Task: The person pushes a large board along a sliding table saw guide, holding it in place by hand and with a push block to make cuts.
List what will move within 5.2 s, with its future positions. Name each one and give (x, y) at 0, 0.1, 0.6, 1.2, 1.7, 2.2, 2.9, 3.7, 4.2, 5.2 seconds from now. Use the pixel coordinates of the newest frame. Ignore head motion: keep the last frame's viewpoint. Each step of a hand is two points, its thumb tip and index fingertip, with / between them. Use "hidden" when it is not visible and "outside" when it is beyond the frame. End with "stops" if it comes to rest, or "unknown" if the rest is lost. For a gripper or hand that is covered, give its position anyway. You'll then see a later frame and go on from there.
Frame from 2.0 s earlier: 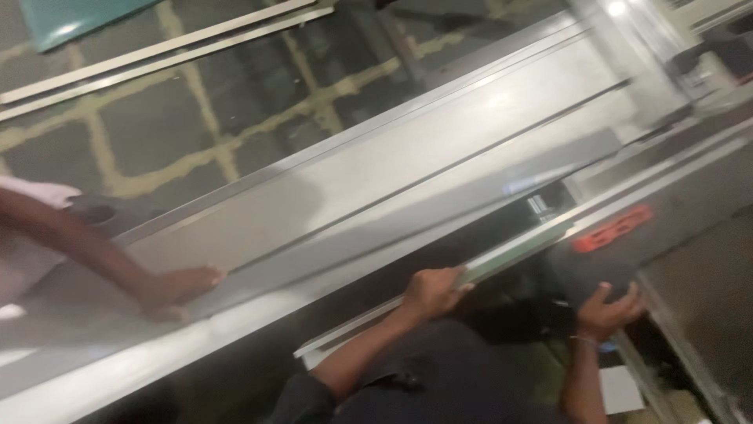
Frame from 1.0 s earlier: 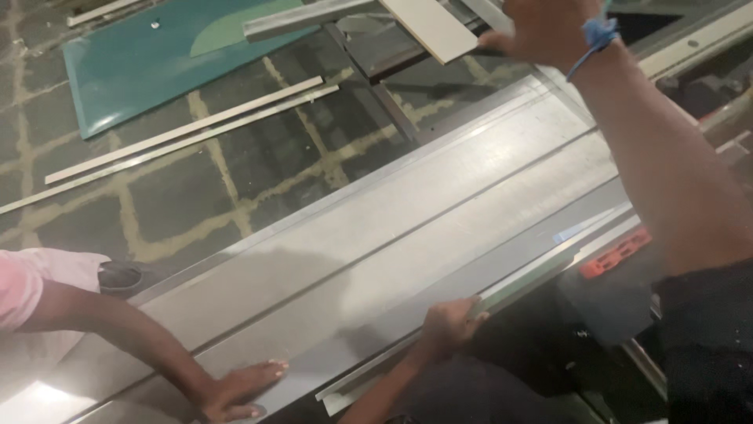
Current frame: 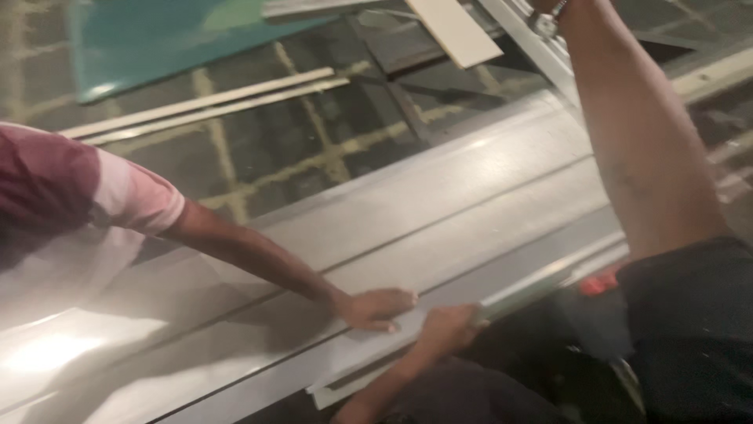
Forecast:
green push stick: (529, 292) (496, 293) (530, 320) (528, 310) (523, 283) (546, 263) (541, 283) (590, 230) (651, 180) (512, 318)
left hand: (483, 326)/(476, 313) (462, 323)/(461, 310) (495, 354)/(486, 332) (484, 347)/(475, 326) (475, 324)/(469, 308) (501, 303)/(493, 283) (498, 328)/(491, 308) (552, 258)/(540, 245) (648, 204)/(651, 205) (458, 354)/(457, 329)
right hand: outside/(525, 2) (564, 89)/(575, 92) (696, 336)/(713, 334) (609, 327)/(634, 326) (608, 322)/(637, 318) (604, 323)/(631, 317) (602, 323)/(625, 315) (605, 321)/(632, 312) (603, 324)/(634, 316) (595, 322)/(621, 316)

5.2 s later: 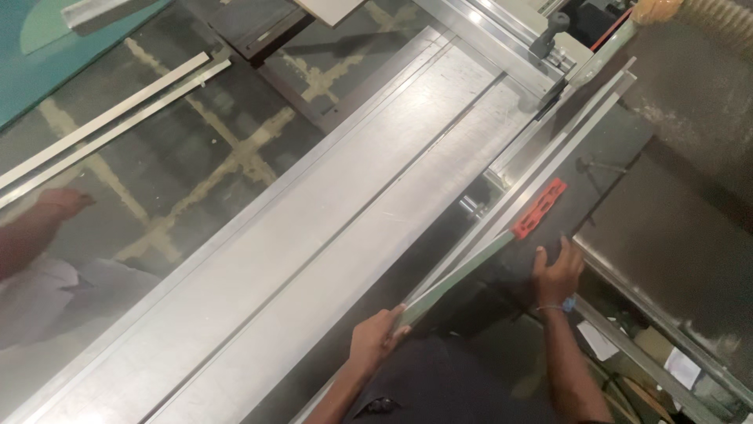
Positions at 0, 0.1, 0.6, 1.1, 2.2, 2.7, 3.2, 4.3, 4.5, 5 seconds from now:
green push stick: (453, 278) (448, 283) (442, 284) (440, 292) (437, 296) (433, 300) (432, 299) (438, 302) (438, 301) (440, 294)
left hand: (409, 330)/(402, 306) (404, 336)/(397, 311) (402, 329)/(395, 307) (398, 339)/(391, 318) (395, 340)/(389, 318) (391, 342)/(386, 320) (388, 342)/(388, 314) (395, 346)/(390, 324) (396, 344)/(391, 323) (396, 339)/(392, 317)

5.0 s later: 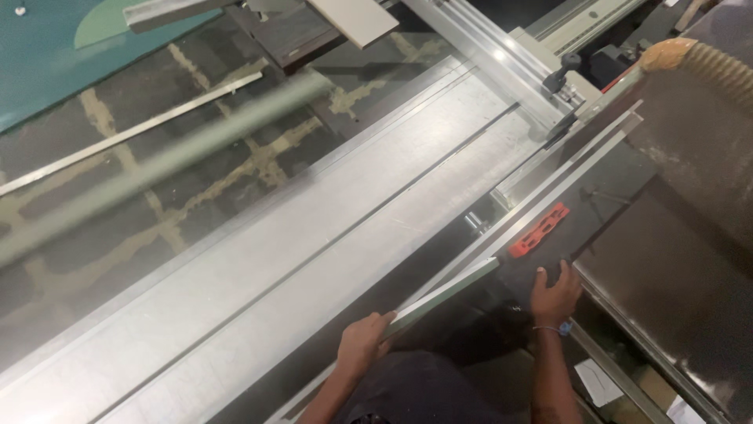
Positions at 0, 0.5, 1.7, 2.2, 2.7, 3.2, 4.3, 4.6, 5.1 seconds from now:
green push stick: (441, 296) (445, 290) (454, 279) (453, 279) (453, 283) (453, 280) (431, 243) (449, 228) (530, 165)
long green board strip: (153, 171) (153, 171) (153, 171) (153, 171) (153, 171) (153, 171) (153, 171) (498, 189) hidden
left hand: (394, 336)/(392, 314) (399, 328)/(396, 307) (413, 319)/(405, 299) (410, 319)/(403, 299) (409, 325)/(403, 305) (410, 322)/(403, 302) (399, 292)/(388, 279) (422, 264)/(412, 253) (518, 183)/(507, 177)
right hand: (541, 269)/(564, 261) (544, 267)/(566, 259) (549, 256)/(571, 247) (548, 256)/(569, 247) (549, 262)/(570, 253) (549, 257)/(570, 248) (533, 268)/(552, 256) (532, 270)/(550, 258) (542, 271)/(566, 258)

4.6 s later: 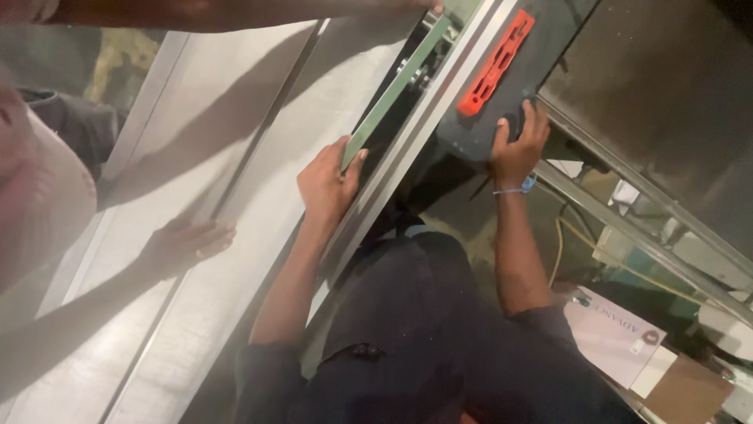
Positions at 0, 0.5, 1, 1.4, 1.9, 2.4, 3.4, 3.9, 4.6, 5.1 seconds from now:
green push stick: (393, 92) outside outside (448, 121) outside outside (403, 162) (393, 160) (395, 153) (404, 152)
left hand: (364, 151)/(349, 137) outside outside (392, 191)/(381, 164) (259, 22)/(280, 38) outside/(334, 23) (368, 222)/(357, 200) (365, 222)/(354, 195) (362, 219)/(351, 193) (369, 219)/(357, 195)
right hand: (504, 122)/(526, 102) (516, 123)/(546, 102) (507, 133)/(537, 114) (515, 115)/(543, 97) (522, 110)/(547, 96) (523, 109)/(549, 93) (533, 99)/(561, 83) (523, 111)/(549, 92) (521, 107)/(546, 90) (557, 81)/(582, 71)

